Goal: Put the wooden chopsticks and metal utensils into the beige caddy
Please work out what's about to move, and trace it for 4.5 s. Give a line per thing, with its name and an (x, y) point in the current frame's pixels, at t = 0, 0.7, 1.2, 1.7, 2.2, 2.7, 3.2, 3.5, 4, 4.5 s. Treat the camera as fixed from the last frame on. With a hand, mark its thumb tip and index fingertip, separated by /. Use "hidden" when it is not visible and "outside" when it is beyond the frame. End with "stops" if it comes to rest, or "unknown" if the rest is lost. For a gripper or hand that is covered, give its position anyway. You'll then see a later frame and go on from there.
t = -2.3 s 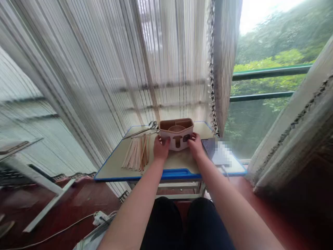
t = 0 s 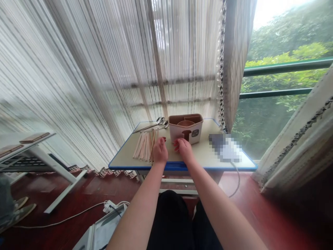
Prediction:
brown wooden chopstick: hidden hidden hidden hidden (153, 143) (155, 134) (155, 123) (151, 131) (192, 95) (207, 87)
left hand: (162, 138)/(167, 139) (132, 130)/(141, 131) (136, 136)/(142, 135) (130, 138)/(135, 146) (146, 143)/(147, 139) (152, 145)/(152, 145) (151, 144)/(152, 143) (150, 140)/(151, 140) (186, 119)/(186, 115) (202, 109)/(203, 110)
right hand: (179, 140)/(175, 142) (159, 142)/(156, 139) (155, 143)/(151, 142) (156, 146)/(153, 147) (157, 141)/(153, 142) (155, 137)/(153, 139) (153, 138)/(148, 135) (152, 132)/(149, 123) (191, 101)/(189, 95) (206, 90)/(204, 86)

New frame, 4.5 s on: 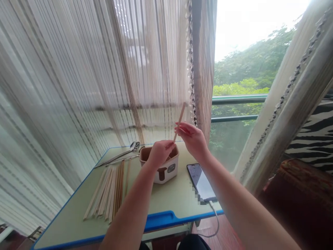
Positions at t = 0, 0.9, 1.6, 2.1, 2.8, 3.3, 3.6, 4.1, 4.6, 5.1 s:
brown wooden chopstick: (179, 124) (176, 123) (165, 127) (159, 138) (160, 144) (162, 141) stops
left hand: (175, 145)/(177, 145) (161, 143)/(163, 141) (158, 144)/(161, 142) (152, 142)/(154, 139) (154, 142)/(156, 138) (158, 144)/(158, 133) (157, 143)/(159, 134) (157, 142)/(160, 136) stops
right hand: (177, 130)/(176, 124) (172, 129)/(172, 122) (164, 131)/(163, 127) (160, 142)/(158, 141) (165, 147)/(163, 146) (163, 145)/(162, 145) (163, 146)/(161, 145) stops

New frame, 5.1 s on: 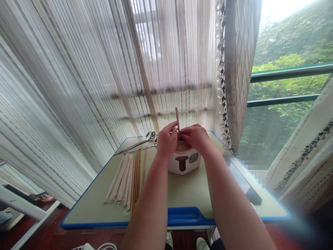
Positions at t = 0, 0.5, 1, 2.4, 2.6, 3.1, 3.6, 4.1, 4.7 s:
brown wooden chopstick: (178, 125) (178, 126) (201, 121) stops
brown wooden chopstick: (145, 168) (145, 168) (145, 168) (145, 164) (142, 159) (134, 132) (176, 100) (183, 103) (185, 98)
left hand: (174, 128)/(178, 122) (172, 127)/(176, 124) (150, 141)/(151, 132) (124, 180)/(127, 179) (123, 180)/(125, 178) (120, 157)/(130, 150) (182, 113)/(181, 112) (186, 110)/(184, 110) (192, 109)/(188, 108)
right hand: (182, 135)/(179, 134) (181, 134)/(179, 133) (190, 122)/(188, 116) (146, 177)/(151, 181) (143, 173)/(147, 179) (145, 166)/(149, 169) (187, 131)/(185, 134) (205, 124)/(206, 123) (190, 126)/(188, 125)

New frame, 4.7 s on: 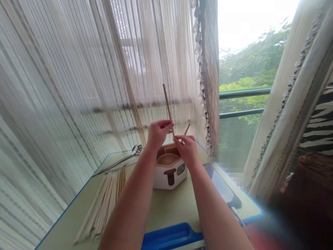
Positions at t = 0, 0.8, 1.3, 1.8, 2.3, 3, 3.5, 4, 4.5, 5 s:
brown wooden chopstick: (169, 113) (178, 118) (178, 124) (178, 131) (181, 132) (180, 134) (180, 133) (180, 134) (161, 142) (161, 142)
left hand: (176, 124)/(173, 122) (179, 131)/(179, 130) (178, 132)/(178, 132) (176, 139)/(176, 139) (178, 143)/(178, 144) (181, 139)/(181, 140) (183, 142)/(180, 144) (180, 143)/(177, 144) (173, 144)/(172, 142) (146, 148)/(144, 144)
right hand: (175, 139)/(173, 138) (178, 140)/(176, 138) (176, 144)/(175, 143) (183, 140)/(186, 134) (183, 137)/(182, 136) (186, 136)/(182, 132) (189, 136)/(187, 133) (188, 136)/(192, 131) (186, 136)/(189, 132) (179, 145)/(181, 135)

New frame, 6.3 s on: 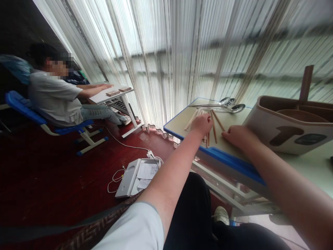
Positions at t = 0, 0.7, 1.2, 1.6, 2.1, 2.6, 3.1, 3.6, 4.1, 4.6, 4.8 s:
brown wooden chopstick: (306, 89) (306, 89) (306, 89) (306, 89) (306, 89) (306, 89) (306, 89) (306, 89) (306, 89) (319, 90) (327, 83)
brown wooden chopstick: (302, 89) (302, 89) (302, 89) (302, 89) (302, 89) (302, 89) (302, 89) (302, 89) (302, 89) (315, 90) (323, 84)
brown wooden chopstick: (219, 122) (224, 97) (324, 46) outside outside outside outside outside (324, 86) (325, 88) outside
left hand: (211, 119)/(212, 119) (219, 108)/(219, 111) outside/(327, 55) outside outside outside outside outside outside/(328, 70) outside outside
right hand: (223, 134)/(229, 138) (235, 122)/(233, 122) (306, 104)/(302, 100) outside outside outside/(324, 97) outside/(322, 101) outside/(330, 102) outside/(327, 104) outside/(320, 99) outside/(321, 98)

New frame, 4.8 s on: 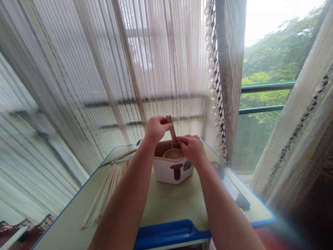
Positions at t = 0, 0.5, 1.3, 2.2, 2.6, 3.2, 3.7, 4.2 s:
brown wooden chopstick: hidden hidden hidden hidden (122, 186) (124, 182) (134, 180) (133, 180)
left hand: (173, 125)/(171, 123) (173, 127)/(172, 125) (169, 107)/(164, 114) (107, 157)/(106, 161) (116, 197)/(114, 193) (119, 191)/(117, 188) (113, 191)/(114, 185) unknown
right hand: (182, 141)/(176, 139) (180, 142)/(175, 139) (186, 136)/(183, 130) (124, 229)/(109, 231) (116, 236)/(108, 219) (127, 212)/(126, 200) (142, 192)/(144, 194) (142, 192)/(146, 199)

